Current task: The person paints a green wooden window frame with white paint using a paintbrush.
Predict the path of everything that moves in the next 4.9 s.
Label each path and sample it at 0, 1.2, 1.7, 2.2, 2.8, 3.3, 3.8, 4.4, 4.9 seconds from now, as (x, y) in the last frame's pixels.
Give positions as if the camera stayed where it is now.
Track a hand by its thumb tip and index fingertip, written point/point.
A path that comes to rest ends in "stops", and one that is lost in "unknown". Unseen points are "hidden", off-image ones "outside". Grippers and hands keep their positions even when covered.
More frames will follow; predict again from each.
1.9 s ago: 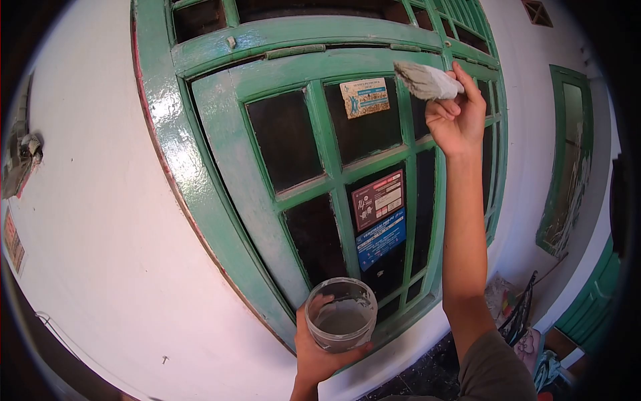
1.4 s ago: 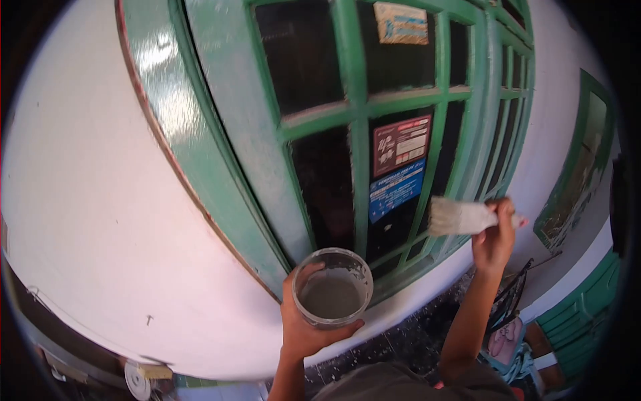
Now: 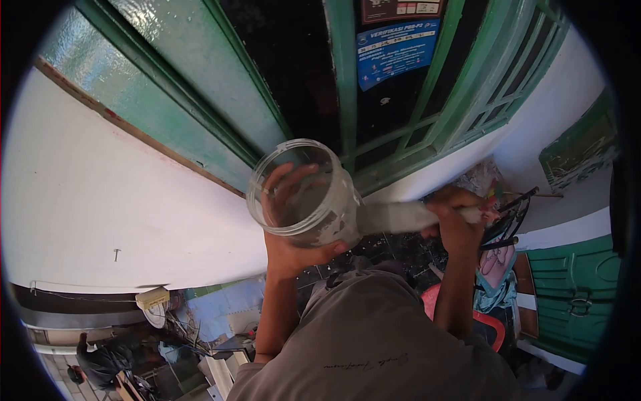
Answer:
paintbrush with white and red handle: (416, 216) (464, 215) (443, 221) (469, 212) (477, 176) (527, 132) (561, 81) hidden hidden
clear plastic paint jar: (306, 197) (366, 207) (379, 209) (406, 213) (410, 173) (439, 127) (453, 93) hidden hidden
left hand: (344, 246)/(283, 161) (374, 224)/(348, 168) (381, 223)/(376, 176) (413, 229)/(403, 181) (430, 208)/(385, 148) (463, 180)/(412, 100) (488, 149)/(412, 41) unknown
right hand: (440, 203)/(436, 206) (478, 196)/(477, 207) (418, 206)/(429, 207) (454, 197)/(460, 212) (490, 172)/(485, 171) (539, 128)/(533, 127) (572, 75)/(567, 74) unknown

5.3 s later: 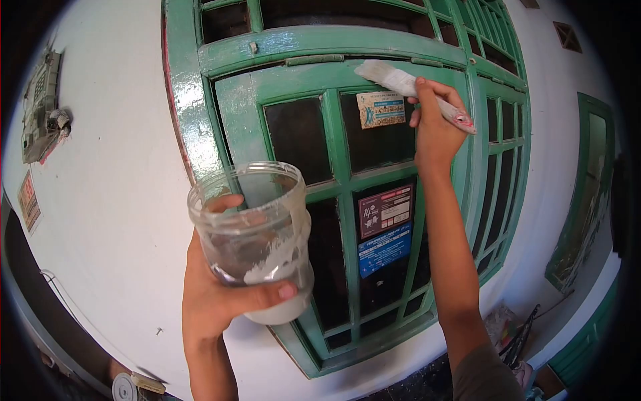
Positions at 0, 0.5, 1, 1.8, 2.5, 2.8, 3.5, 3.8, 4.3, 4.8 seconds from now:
paintbrush with white and red handle: (412, 87) (427, 80) (462, 91) (475, 94) (490, 92) (463, 86) (469, 87) (492, 93) (456, 81) (401, 68)
clear plastic paint jar: (255, 242) (299, 283) (323, 302) (360, 290) (359, 282) (379, 277) (389, 275) (380, 281) (365, 291) (303, 306)
left hand: (291, 290)/(240, 198) (330, 357)/(275, 239) (348, 371)/(305, 261) (379, 355)/(345, 252) (380, 345)/(345, 249) (397, 338)/(364, 243) (409, 334)/(373, 242) unknown
right hand: (420, 79)/(420, 83) (434, 70)/(433, 73) (465, 80)/(464, 83) (476, 83)/(476, 89) (487, 83)/(485, 87) (464, 75)/(461, 81) (466, 76)/(463, 82) (491, 82)/(489, 87) (444, 68)/(446, 76) (386, 55)/(390, 66)

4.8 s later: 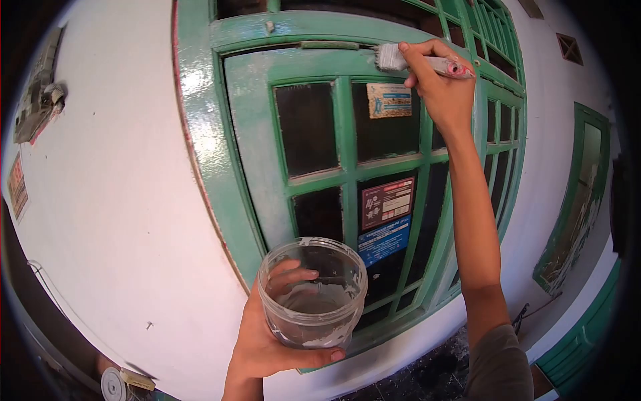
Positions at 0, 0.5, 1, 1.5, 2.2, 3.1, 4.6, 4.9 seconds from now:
paintbrush with white and red handle: (417, 61) (351, 74) (277, 71) (396, 67) (475, 81) (461, 82) (304, 25) (281, 57)
clear plastic paint jar: (312, 297) (254, 315) (248, 321) (306, 302) (360, 284) (340, 286) (236, 320) (238, 319)
left hand: (337, 359)/(293, 259) (279, 378)/(240, 277) (276, 381)/(238, 280) (331, 368)/(293, 262) (381, 350)/(343, 245) (359, 349)/(323, 249) (256, 382)/(224, 283) (261, 381)/(223, 282)
right hand: (404, 47)/(405, 58) (338, 55)/(342, 64) (256, 56)/(268, 67) (391, 52)/(391, 62) (475, 70)/(474, 80) (449, 71)/(456, 77) (284, 5)/(293, 16) (266, 41)/(276, 56)

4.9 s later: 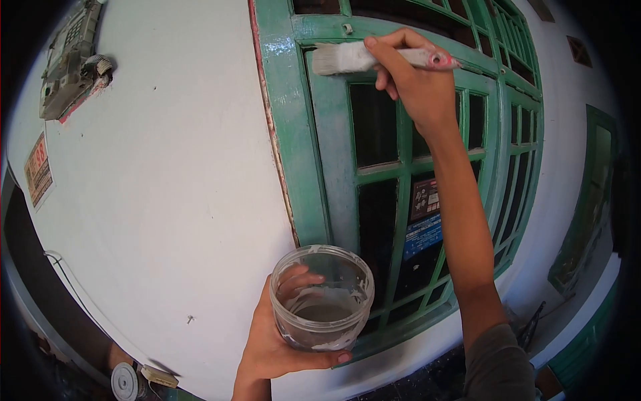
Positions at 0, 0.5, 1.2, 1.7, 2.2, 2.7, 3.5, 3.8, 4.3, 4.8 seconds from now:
paintbrush with white and red handle: (379, 58) (435, 73) (384, 52) (372, 50) (380, 66) (388, 68) (404, 70) (393, 48) (443, 71) (478, 81)
clear plastic paint jar: (322, 300) (367, 281) (370, 278) (372, 276) (361, 284) (355, 293) (359, 298) (345, 301) (343, 304) (362, 301)
left hand: (345, 361)/(303, 265) (387, 342)/(348, 249) unknown
right hand: (368, 42)/(371, 56) (430, 60)/(432, 70) (375, 36)/(377, 47) (366, 38)/(366, 48) (369, 50)/(372, 60) (371, 56)/(376, 67) (397, 52)/(399, 64) (378, 31)/(381, 43) (442, 55)/(443, 66) (477, 68)/(478, 78)

